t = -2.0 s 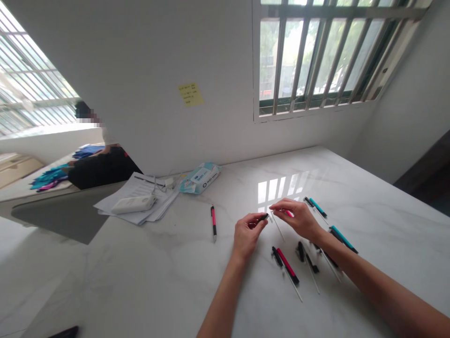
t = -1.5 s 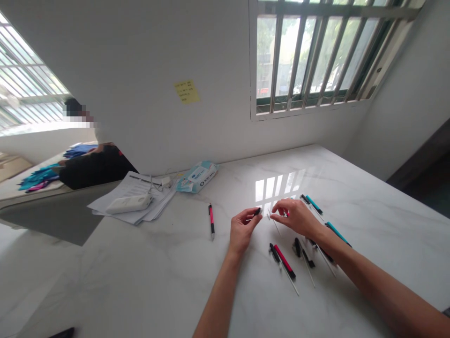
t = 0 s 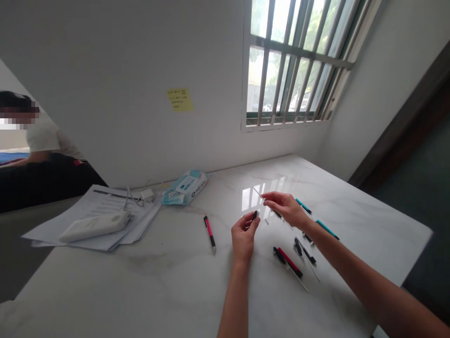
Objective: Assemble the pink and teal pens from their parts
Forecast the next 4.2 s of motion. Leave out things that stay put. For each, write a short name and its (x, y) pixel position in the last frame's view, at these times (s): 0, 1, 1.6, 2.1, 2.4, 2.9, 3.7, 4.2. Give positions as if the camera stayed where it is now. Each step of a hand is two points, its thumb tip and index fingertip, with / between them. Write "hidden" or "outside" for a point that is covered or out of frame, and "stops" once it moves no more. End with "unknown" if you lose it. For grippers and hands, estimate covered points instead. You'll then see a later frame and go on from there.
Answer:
thin white ink refill: (259, 204) (262, 203) (261, 200) (270, 206) stops
black pen grip with tip: hidden hidden hidden hidden hidden hidden (264, 216) (281, 190)
left hand: (260, 217)/(256, 213) (261, 216)/(258, 213) (260, 216)/(257, 213) (265, 220)/(265, 217) stops
right hand: (265, 203)/(262, 199) (267, 223)/(266, 222) (268, 220)/(267, 224) (279, 194)/(279, 192) (277, 196)/(279, 194) (277, 196)/(278, 194) (266, 219)/(266, 215) (283, 189)/(277, 189)

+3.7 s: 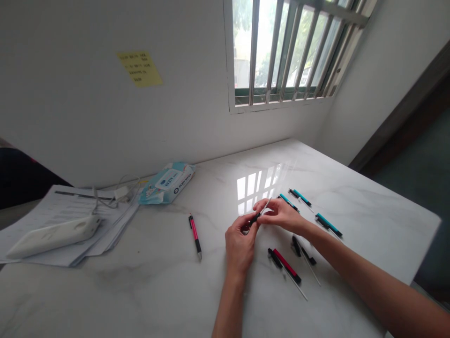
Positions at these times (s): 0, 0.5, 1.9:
black pen grip with tip: (256, 217) (276, 185) (272, 195)
right hand: (259, 220)/(259, 215) (278, 184)/(272, 183) (275, 194)/(271, 187)

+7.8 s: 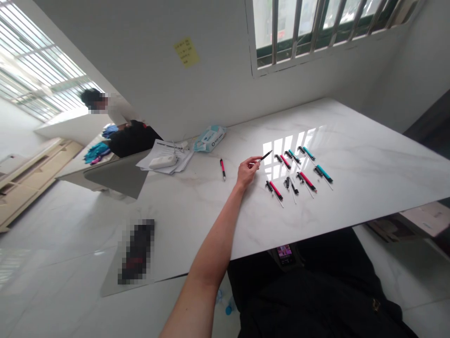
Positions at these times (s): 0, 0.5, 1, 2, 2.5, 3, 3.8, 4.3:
black pen grip with tip: (266, 155) (260, 152) (255, 154) (260, 160) (263, 159) (263, 159) (263, 164) (263, 164)

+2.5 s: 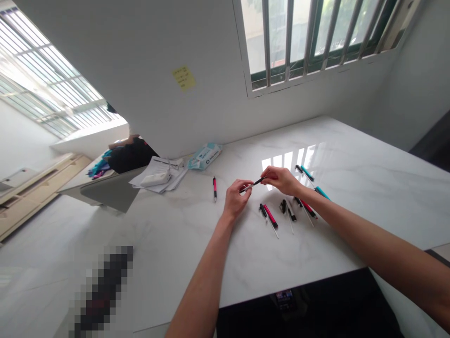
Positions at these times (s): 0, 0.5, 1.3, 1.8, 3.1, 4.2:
right hand: (262, 182)/(263, 179) (262, 178)/(267, 185) (261, 182)/(266, 187) (262, 182)/(263, 184) stops

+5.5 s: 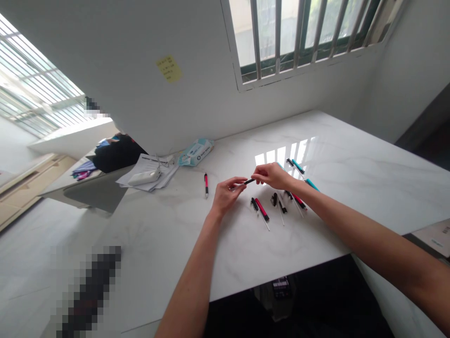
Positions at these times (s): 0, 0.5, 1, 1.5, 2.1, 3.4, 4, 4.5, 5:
black and white pen barrel: (238, 186) (239, 184) (241, 182) (238, 184) (236, 184) (235, 185) (231, 187) (233, 180) (204, 183)
black pen grip with tip: (249, 181) (248, 180) (249, 180) (249, 180) (247, 181) (246, 183) (243, 183) (247, 178) (217, 191)
left hand: (247, 186)/(248, 180) (247, 184)/(248, 181) (249, 184)/(249, 179) (247, 185)/(247, 180) (246, 185)/(246, 179) (237, 174)/(237, 171) (226, 172)/(229, 171) (202, 178)/(203, 175) (203, 184)/(202, 179)
right hand: (252, 177)/(256, 181) (253, 178)/(254, 180) (252, 177)/(257, 181) (252, 180)/(253, 179) (252, 180)/(253, 181) (248, 180)/(253, 185) (246, 181)/(245, 182) (250, 180)/(250, 178) (220, 193)/(216, 191)

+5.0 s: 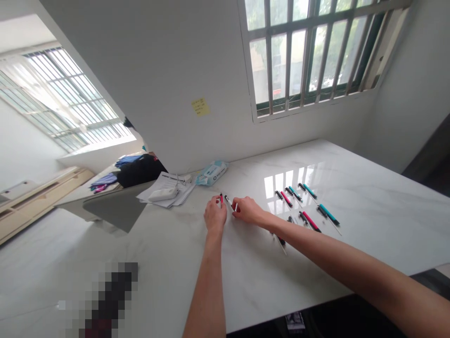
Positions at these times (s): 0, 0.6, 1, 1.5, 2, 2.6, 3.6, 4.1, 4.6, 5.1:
black and white pen barrel: (229, 202) (228, 198) (228, 198) (228, 198) (228, 198) (228, 198) (228, 198) (228, 198) (219, 199) (219, 204)
assembled pink pen: (221, 200) (221, 200) (221, 200) (221, 200) (221, 200) (221, 200) (221, 200) (212, 206) (212, 204) (216, 208)
black pen grip section: (278, 195) (278, 195) (278, 195) (280, 193) (278, 186) (250, 198) hidden hidden hidden (242, 195)
left hand: (221, 202)/(221, 197) (231, 205)/(231, 199) (228, 207)/(229, 202) (232, 205)/(232, 200) (241, 197)/(243, 195) (256, 199)/(256, 197) (227, 198)/(232, 196) (220, 203)/(210, 208) (214, 205)/(212, 204) (242, 195)/(244, 192)
right hand: (237, 212)/(234, 209) (270, 193)/(261, 188) (287, 194)/(275, 185) (286, 196)/(274, 187) (280, 192)/(273, 181) (275, 190)/(267, 183) (278, 187)/(272, 187) (285, 185)/(281, 185) (283, 187)/(279, 187) (280, 190)/(276, 182)

